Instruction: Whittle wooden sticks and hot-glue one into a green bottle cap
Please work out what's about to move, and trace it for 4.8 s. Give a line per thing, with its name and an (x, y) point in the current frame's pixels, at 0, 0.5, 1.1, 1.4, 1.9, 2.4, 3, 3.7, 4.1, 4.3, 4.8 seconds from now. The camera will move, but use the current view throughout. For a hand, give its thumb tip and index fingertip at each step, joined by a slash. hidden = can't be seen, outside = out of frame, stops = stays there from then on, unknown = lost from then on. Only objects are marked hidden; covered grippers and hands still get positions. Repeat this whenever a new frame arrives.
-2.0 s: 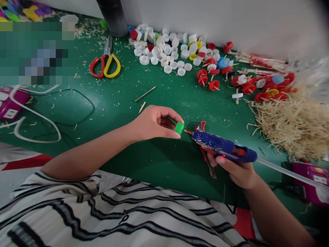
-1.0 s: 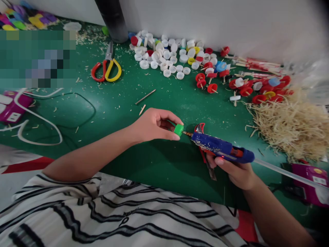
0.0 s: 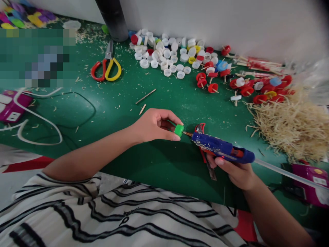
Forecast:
right hand: (213, 158)/(212, 165) (214, 157)/(213, 165) (213, 157)/(209, 161) (213, 157)/(208, 159) (214, 155)/(206, 156) (214, 156)/(204, 154) (218, 156)/(206, 149) (215, 156)/(205, 153) (215, 156)/(205, 154) (214, 156)/(205, 154) (214, 157)/(203, 152)

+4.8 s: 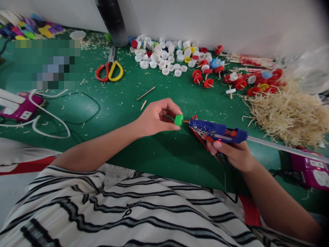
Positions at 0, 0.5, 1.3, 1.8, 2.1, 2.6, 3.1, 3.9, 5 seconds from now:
green bottle cap: (178, 120) (179, 120) (179, 124) (166, 100) (152, 75) (140, 85) (133, 88) (167, 115) (171, 122)
blue hot glue gun: (216, 131) (220, 131) (262, 122) (223, 127) (231, 126) (228, 138) (220, 141) stops
short whittled wooden stick: (143, 105) (143, 105) (143, 105) (143, 105) (143, 105) (143, 105) (143, 105) (179, 114) (178, 122)
left hand: (180, 131)/(177, 115) (181, 133)/(176, 116) (176, 138)/(178, 117) (166, 103)/(167, 95) (148, 68)/(156, 76) (133, 77)/(145, 85) (121, 75)/(140, 85) (167, 122)/(170, 108) (171, 137)/(176, 115)
right hand: (212, 142)/(202, 140) (220, 142)/(207, 138) (247, 135)/(234, 127) (218, 134)/(219, 125) (237, 134)/(233, 122) (237, 146)/(233, 131) (154, 107)/(148, 105) (194, 115)/(184, 118) (187, 124)/(178, 128)

